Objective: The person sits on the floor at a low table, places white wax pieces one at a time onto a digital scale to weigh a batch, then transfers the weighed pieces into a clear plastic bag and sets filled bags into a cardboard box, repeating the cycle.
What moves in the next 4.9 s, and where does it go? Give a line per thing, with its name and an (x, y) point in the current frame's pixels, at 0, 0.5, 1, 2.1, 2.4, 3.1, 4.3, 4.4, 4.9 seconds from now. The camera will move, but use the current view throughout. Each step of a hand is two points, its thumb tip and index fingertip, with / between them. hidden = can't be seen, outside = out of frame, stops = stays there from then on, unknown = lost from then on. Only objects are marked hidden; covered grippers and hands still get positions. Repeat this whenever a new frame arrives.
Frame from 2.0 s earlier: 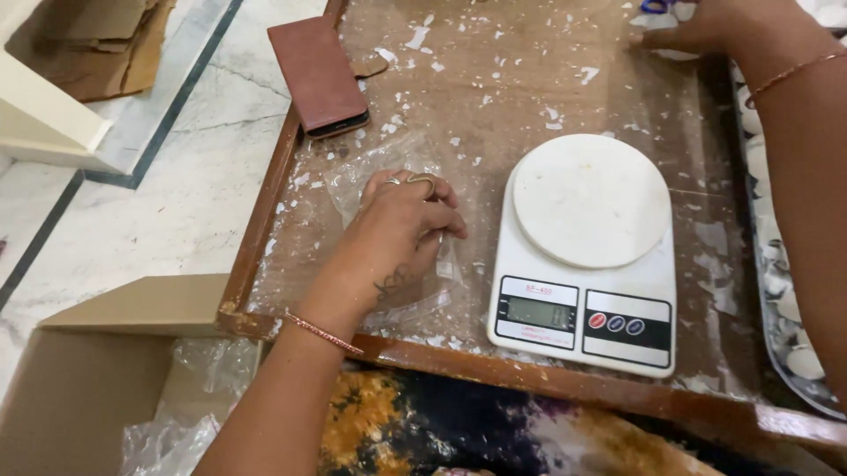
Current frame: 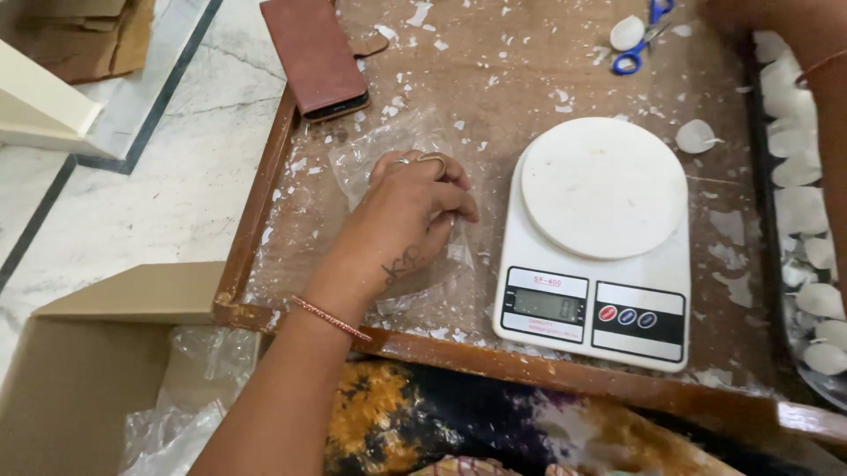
white wax cone: hidden hidden (718, 27) (744, 105) (744, 105) (744, 105) hidden hidden hidden
large white wax piece: hidden hidden hidden outside (707, 11) (771, 77) outside outside hidden
left hand: (442, 223)/(466, 221) (440, 225)/(465, 224) (441, 226)/(465, 224) (432, 217)/(458, 214) (435, 221)/(457, 219) (430, 216)/(454, 220) (424, 218)/(449, 220) (427, 218)/(452, 221) (439, 222)/(464, 216)

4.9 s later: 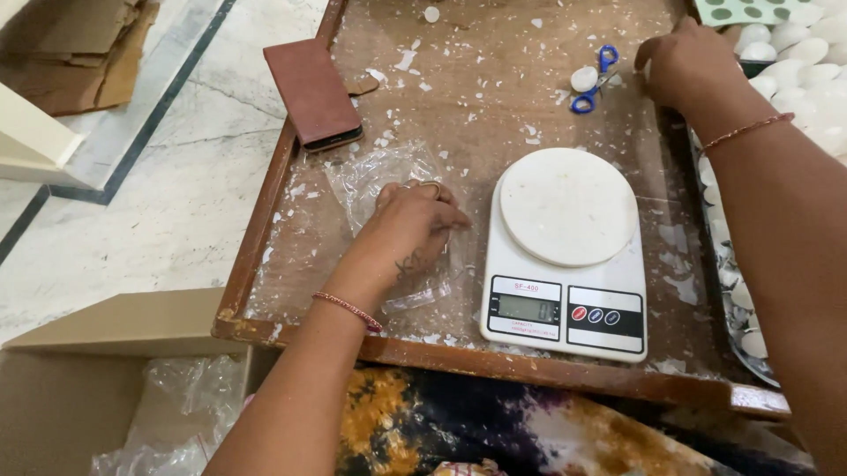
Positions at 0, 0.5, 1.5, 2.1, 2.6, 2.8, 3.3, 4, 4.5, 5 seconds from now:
small round white wax piece: (584, 79) (593, 110) hidden hidden hidden hidden hidden hidden hidden hidden
large white wax piece: hidden hidden (613, 254) (593, 274) stops
large white wax piece: hidden hidden hidden (811, 185) (628, 218) (605, 214) (572, 220) stops
pink-tinged white wax piece: hidden hidden hidden hidden hidden hidden hidden (824, 128) (595, 202) (595, 202)
left hand: (443, 238)/(464, 233) (453, 246)/(469, 200) (454, 238)/(447, 200) (454, 248)/(445, 219) stops
right hand: (653, 83)/(637, 59) (607, 111)/(580, 90) (581, 228)/(585, 177) (766, 189)/(821, 157) (609, 199)/(624, 167) (596, 201)/(612, 172) (639, 185)/(644, 140) (792, 145)/(818, 102) (626, 195)/(642, 164) outside

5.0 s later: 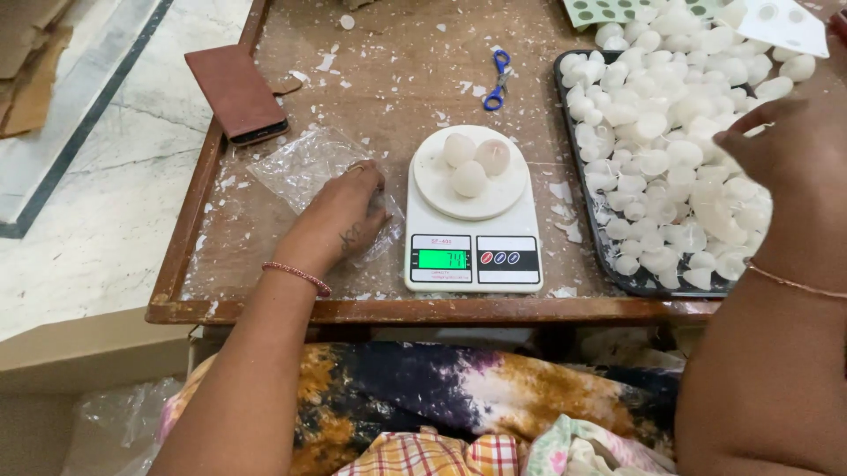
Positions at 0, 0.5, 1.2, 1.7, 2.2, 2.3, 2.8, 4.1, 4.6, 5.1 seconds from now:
large white wax piece: hidden (649, 117) (505, 179) (498, 181) stops
medium white wax piece: hidden hidden hidden hidden hidden hidden (572, 135) (519, 164) stops
right hand: (718, 135)/(741, 134) (639, 127)/(648, 103) (522, 179)/(525, 162) (663, 125)/(686, 108) (644, 137)/(657, 124) (651, 129)/(663, 121) (573, 144)/(585, 115) (547, 159)/(542, 129) (525, 174)/(521, 146) (571, 147)/(567, 122)

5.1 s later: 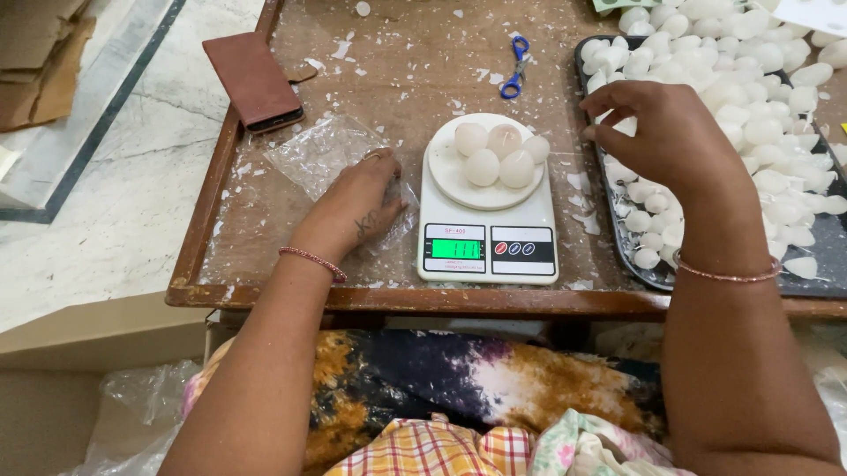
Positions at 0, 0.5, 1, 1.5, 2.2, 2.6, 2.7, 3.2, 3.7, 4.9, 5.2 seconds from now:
clear plastic bag: (335, 171) (335, 171) (335, 171) (335, 171) (335, 171) (335, 171) (335, 171) (335, 171) (336, 173) (334, 191) (338, 208)
large white wax piece: (482, 167) (482, 167) (482, 167) (482, 167) (482, 167) (482, 167) (482, 167) (482, 167) (482, 167) (398, 194) (417, 188)
medium white wax piece: (536, 148) (536, 148) (537, 150) (741, 98) hidden hidden hidden hidden hidden hidden hidden
tiny white wax piece: hidden hidden hidden hidden (710, 120) (559, 131) (540, 141) (524, 147) stops
left hand: (401, 203)/(394, 175) (403, 205)/(394, 174) (402, 204)/(395, 173) (402, 203)/(394, 170) (403, 202)/(395, 172) (403, 202)/(395, 174) (403, 202)/(394, 175) (403, 202)/(394, 173) (388, 195)/(392, 169) (379, 209)/(387, 153) (377, 204)/(398, 167)
right hand: (594, 132)/(590, 107) (572, 150)/(565, 118) (546, 164)/(544, 133) (735, 116)/(752, 84) (708, 144)/(719, 118) (567, 138)/(572, 115) (554, 144)/(551, 124) (584, 121)/(578, 96) (606, 116)/(604, 92) (410, 221)/(414, 181) (412, 216)/(434, 182)

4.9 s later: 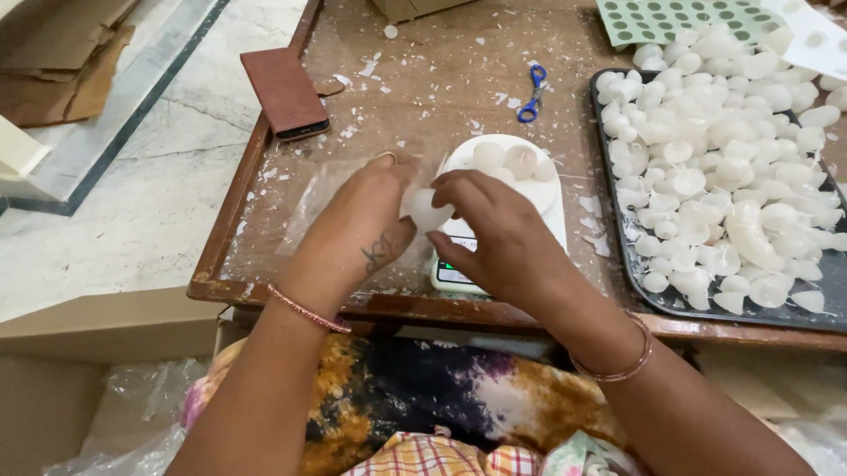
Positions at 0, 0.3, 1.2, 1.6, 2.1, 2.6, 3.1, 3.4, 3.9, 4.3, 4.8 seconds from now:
clear plastic bag: (364, 201) (367, 217) (373, 165) (399, 162) (425, 178) (437, 201) (414, 191) (420, 187) (439, 189) (434, 184) (438, 182)
large white wax piece: (426, 208) (446, 203) (369, 168) (396, 168) (401, 177) (407, 186) (414, 196) (409, 197) (412, 205) hidden hidden
large white wax piece: (488, 156) (488, 156) (488, 156) (488, 156) (488, 156) (488, 156) (488, 156) (488, 156) (488, 156) (499, 142) (517, 120)
pink-tinged white wax piece: (520, 161) (520, 161) (520, 161) (520, 161) (520, 161) (520, 161) (520, 161) (520, 161) (497, 150) (457, 190) hidden
large white wax piece: (500, 176) (500, 176) (500, 176) (504, 191) (511, 138) (451, 185) (406, 220) (404, 223) hidden hidden hidden
left hand: (404, 221)/(416, 170) (403, 216)/(426, 183) (363, 167)/(354, 110) (383, 174)/(378, 110) (405, 188)/(414, 116) (424, 216)/(449, 139) (387, 194)/(416, 120) (382, 201)/(414, 127) (405, 209)/(430, 121) (399, 209)/(418, 123) (405, 207)/(420, 119)
right hand: (436, 234)/(444, 196) (439, 229)/(465, 199) (511, 164)/(503, 147) (500, 206)/(517, 176) (506, 169)/(540, 128) (460, 215)/(448, 201) (522, 156)/(522, 154) (523, 170)/(521, 145) (489, 171)/(535, 123) (503, 154)/(499, 146) (488, 163)/(510, 110)

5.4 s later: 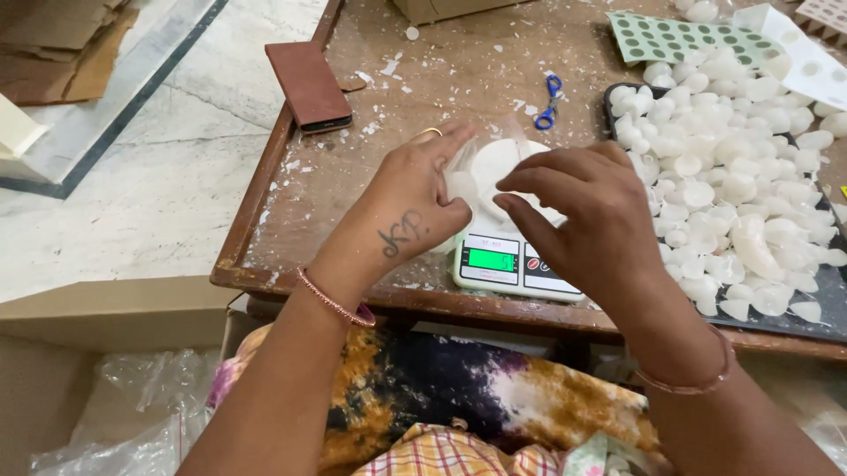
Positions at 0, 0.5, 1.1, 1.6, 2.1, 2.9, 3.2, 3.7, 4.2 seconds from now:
clear plastic bag: (479, 185) (477, 192) (483, 180) (471, 192) (443, 194) (428, 187) (439, 185) (441, 181) (459, 198)
left hand: (460, 207)/(476, 128) (472, 169)/(451, 111) (448, 158)/(457, 119) (439, 176)/(462, 135) (410, 153)/(416, 125) (412, 152)/(413, 142) (415, 154)/(402, 158) (412, 142)/(409, 147) (459, 172)/(458, 158)
right hand: (498, 207)/(505, 191) (539, 184)/(534, 174) (578, 186)/(565, 171) (497, 187)/(506, 171) (483, 209)/(489, 204) (472, 187)/(478, 172) (497, 144)/(502, 126) (522, 132)/(541, 100) (465, 176)/(472, 150)

